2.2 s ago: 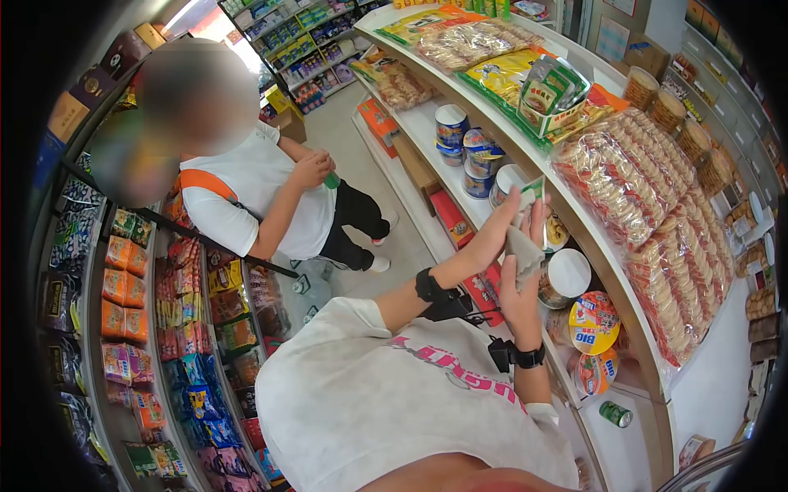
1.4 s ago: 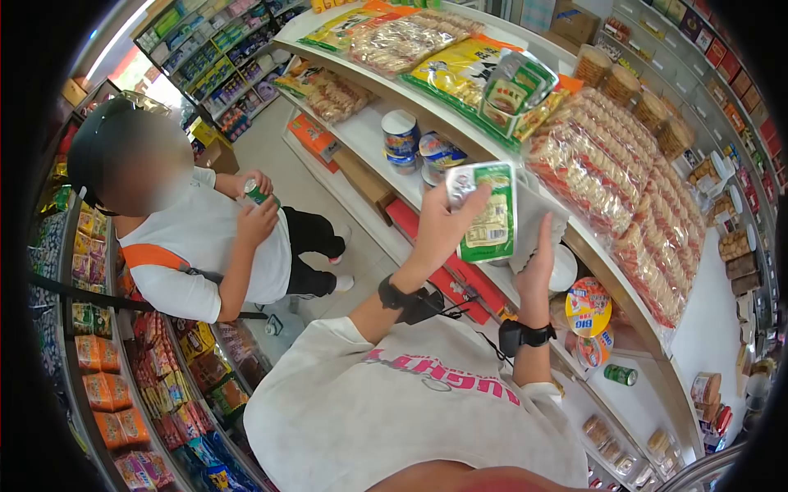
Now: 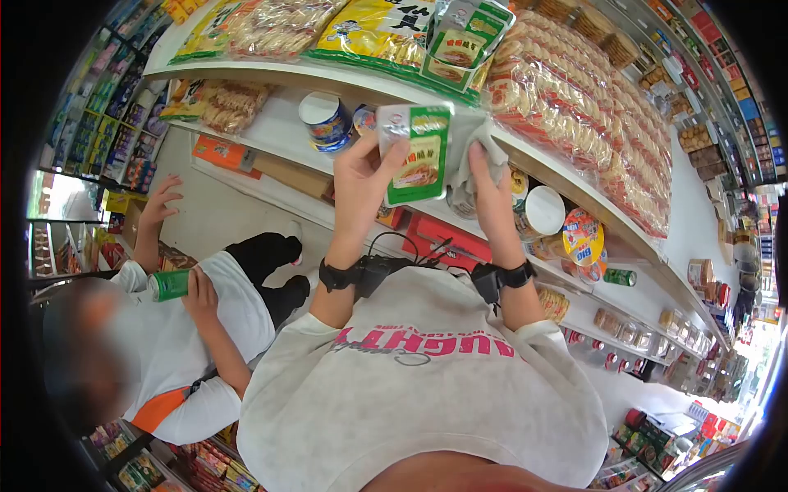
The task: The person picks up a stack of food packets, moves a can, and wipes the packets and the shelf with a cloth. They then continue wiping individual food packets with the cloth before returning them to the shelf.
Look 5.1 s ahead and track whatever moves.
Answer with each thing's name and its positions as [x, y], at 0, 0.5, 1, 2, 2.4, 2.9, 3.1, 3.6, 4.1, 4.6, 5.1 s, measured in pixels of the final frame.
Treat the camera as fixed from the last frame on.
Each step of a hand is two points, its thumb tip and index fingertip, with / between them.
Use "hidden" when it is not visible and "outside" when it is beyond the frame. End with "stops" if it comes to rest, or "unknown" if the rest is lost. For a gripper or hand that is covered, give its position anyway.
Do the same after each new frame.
grey cloth: [477, 166] [458, 189] [606, 149] [584, 173] [576, 164] [513, 183] [501, 172] [497, 152] [515, 140] [461, 176] [497, 143]
green and white food packet: [415, 153] [421, 153] [582, 101] stops
green and white food packet: [461, 46] [461, 46] [461, 46] [475, 38] [486, 35] [457, 154] [429, 157] [468, 140] [471, 157] [451, 158] [431, 160]
left hand: [407, 148]/[406, 135] [419, 158]/[420, 149] [461, 106]/[464, 101] [478, 41]/[450, 17] [485, 8]/[475, 2] [470, 141]/[459, 113] [434, 140]/[425, 103] [457, 155]/[474, 123] [479, 152]/[464, 102] [421, 167]/[438, 123] [410, 141]/[421, 112]
right hand: [458, 154]/[455, 146] [440, 183]/[440, 174] [603, 152]/[600, 146] [590, 177]/[579, 168] [580, 171]/[569, 160] [482, 183]/[475, 166] [495, 170]/[489, 144] [479, 162]/[486, 110] [510, 144]/[496, 124] [438, 197]/[429, 132] [475, 158]/[472, 119]

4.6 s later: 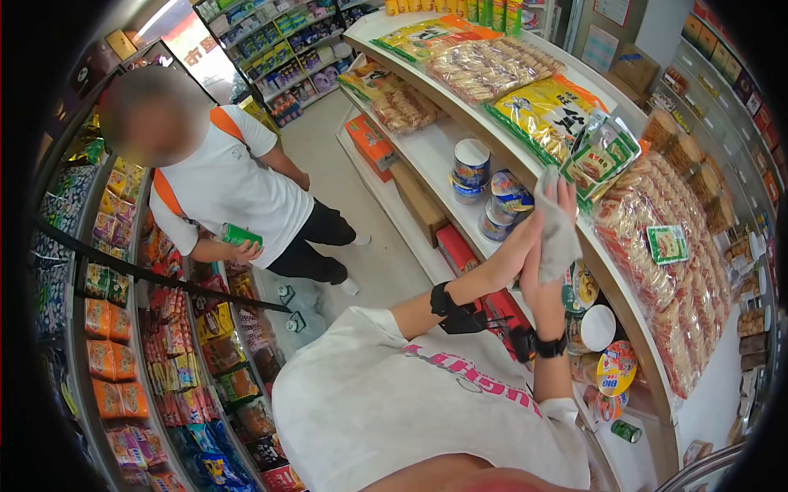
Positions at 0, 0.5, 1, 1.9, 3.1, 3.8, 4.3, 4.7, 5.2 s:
grey cloth: [557, 228] [588, 228] [555, 259] [552, 257] [523, 223] [625, 310] [672, 299] [648, 264] [646, 273]
green and white food packet: [554, 227] [540, 222] [560, 201] [512, 212] [477, 198] [612, 259] [652, 249] stops
left hand: [535, 208]/[556, 196] [536, 192]/[550, 182] [553, 203]/[565, 195] [522, 194]/[527, 186] [472, 181]/[484, 164] [616, 244]/[615, 230] [640, 261]/[655, 247] [599, 150]/[589, 126] [590, 158]/[579, 131]
right hand: [537, 232]/[550, 191] [569, 230]/[579, 205] [535, 259]/[551, 228] [522, 242]/[529, 231] [498, 211]/[499, 205] [613, 291]/[619, 280] [660, 288]/[671, 281] [637, 273]/[651, 260] [631, 264]/[636, 257]

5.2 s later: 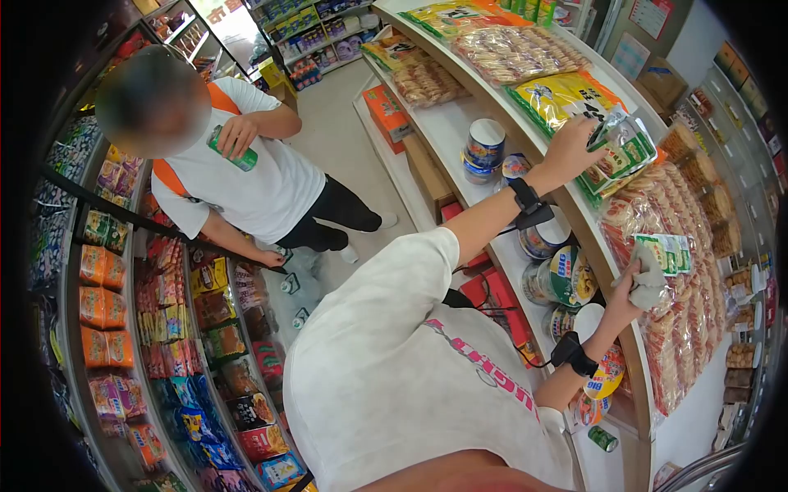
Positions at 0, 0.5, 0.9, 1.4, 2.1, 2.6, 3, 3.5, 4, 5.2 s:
grey cloth: [648, 277] [638, 282] [634, 274] [586, 238] [569, 191] [589, 201] [556, 230] [510, 228] [528, 225] [595, 316]
green and white food packet: [618, 157] [622, 152] [631, 121] [563, 204] [545, 176] [547, 185] [537, 172] [518, 154] [505, 171] [585, 248]
left hand: [606, 152]/[597, 124] [612, 154]/[603, 137] [624, 122]/[620, 108] [564, 198]/[574, 187] [532, 183]/[559, 178] [544, 169]/[561, 174] [553, 188]/[557, 157] [502, 137]/[543, 143] [485, 143]/[509, 156] [612, 277]/[620, 243]
right hand: [634, 265]/[640, 259] [630, 269]/[637, 264] [632, 267]/[638, 264] [564, 216]/[569, 207] [546, 183]/[571, 151] [554, 190]/[563, 178] [525, 224]/[545, 195] [488, 229]/[499, 193] [510, 208]/[513, 198] [589, 294]/[604, 285]

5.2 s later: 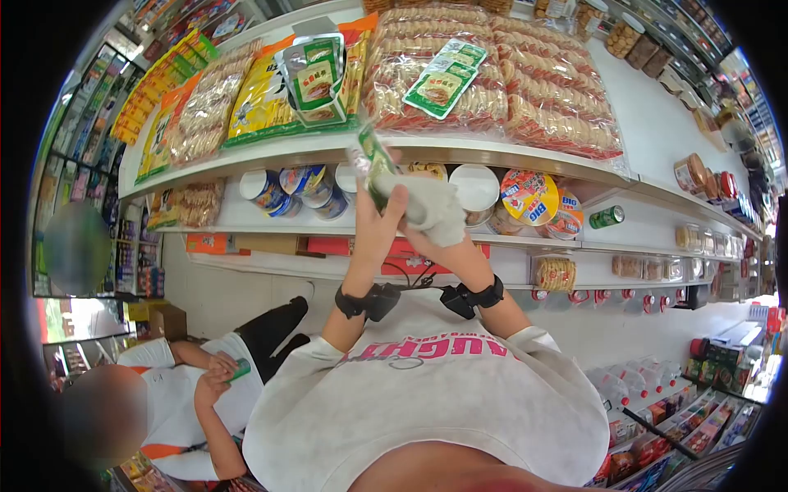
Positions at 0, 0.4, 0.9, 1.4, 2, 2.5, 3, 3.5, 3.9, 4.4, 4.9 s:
grey cloth: [428, 207] [472, 192] [443, 197] [449, 190] [481, 96] [432, 113] [394, 127] [373, 115] [316, 190] [279, 182] [342, 158]
green and white food packet: [376, 166] [355, 171] [333, 190] [415, 159] [412, 72] stops
green and white food packet: [315, 82] [315, 82] [315, 82] [315, 82] [315, 82] [315, 82] [317, 79] [306, 113] [267, 198] [284, 174] [302, 189]
left hand: [391, 173]/[372, 139] [316, 171]/[354, 141] [290, 197]/[320, 161] [380, 170]/[397, 146] [393, 136]/[391, 118] [307, 91]/[283, 84] [302, 82]/[290, 87] [273, 133]/[272, 116] [239, 216]/[230, 190] [267, 217]/[270, 181] [276, 203]/[254, 177]
right hand: [400, 204]/[401, 182] [451, 190]/[452, 176] [418, 200]/[416, 189] [416, 195]/[412, 183] [457, 81]/[457, 82] [424, 107]/[424, 97] [408, 108]/[400, 110] [359, 127]/[359, 108] [292, 207]/[289, 194] [271, 215]/[269, 177] [320, 171]/[322, 154]

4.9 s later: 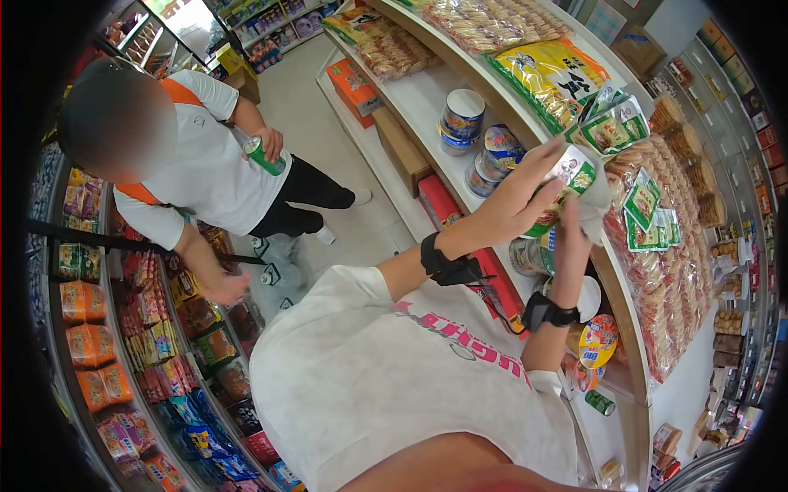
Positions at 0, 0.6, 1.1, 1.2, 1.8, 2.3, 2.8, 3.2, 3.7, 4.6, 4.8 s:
grey cloth: [591, 207] [565, 198] [568, 205] [568, 210] [526, 204] [567, 220] [592, 231] [603, 259] [571, 233] [618, 258] [609, 274]
green and white food packet: [560, 191] [549, 185] [539, 181] [537, 183] [526, 152] [532, 167] [548, 209] [550, 216] [554, 207] [566, 229] [572, 249]
left hand: [561, 186]/[567, 149] [555, 175]/[570, 166] [543, 150]/[557, 138] [544, 154]/[551, 137] [509, 123]/[547, 130] [534, 174]/[529, 163] [548, 211]/[547, 200] [560, 215]/[564, 205] [555, 211]/[564, 192] [566, 227]/[573, 215] [588, 249]/[593, 242]
right hand: [576, 195]/[578, 182] [535, 211]/[549, 189] [535, 204]/[558, 186] [543, 202]/[560, 187] [499, 218]/[516, 178] [547, 205]/[555, 190] [571, 226]/[581, 213] [582, 246]/[598, 238] [553, 224]/[587, 210] [601, 241]/[617, 227] [592, 263]/[616, 244]

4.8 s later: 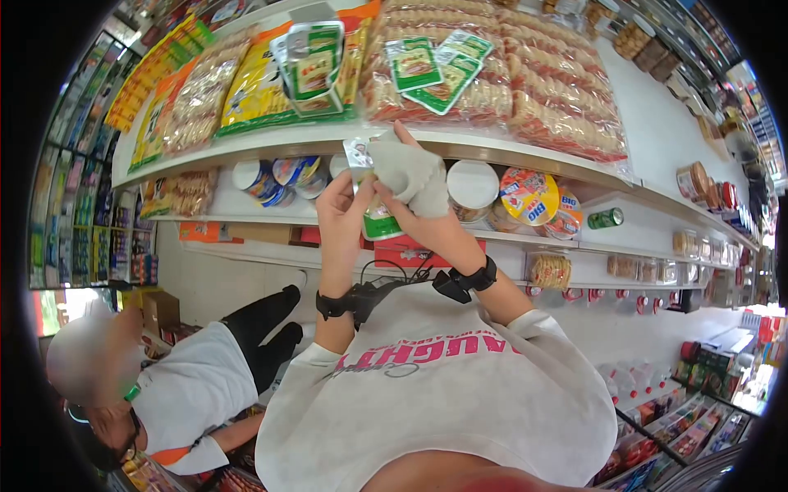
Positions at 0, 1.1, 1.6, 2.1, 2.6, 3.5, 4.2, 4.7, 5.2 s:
grey cloth: [410, 176] [472, 178] [474, 170] [500, 150] [520, 165] [444, 186] [446, 181] [450, 178] [450, 176]
green and white food packet: [374, 191] [418, 123] [415, 121] [437, 109] [441, 55] stops
green drink can: [605, 219] [605, 219] [605, 219] [605, 219] [605, 219] [607, 220] [655, 236] [664, 236] [666, 232]
left hand: [371, 183]/[374, 169] [413, 117]/[450, 100] [415, 116]/[442, 100] [442, 102]/[430, 84] [498, 200]/[510, 151] [415, 181]/[425, 163] [425, 174]/[434, 156] [427, 173]/[440, 155] [428, 172]/[440, 153]
right hand: [381, 192]/[384, 149] [456, 184]/[464, 149] [461, 177]/[462, 141] [477, 154]/[480, 135] [498, 175]/[497, 156] [603, 215]/[621, 223] [671, 244]/[661, 227] [682, 243]/[668, 218] [681, 240]/[668, 215]

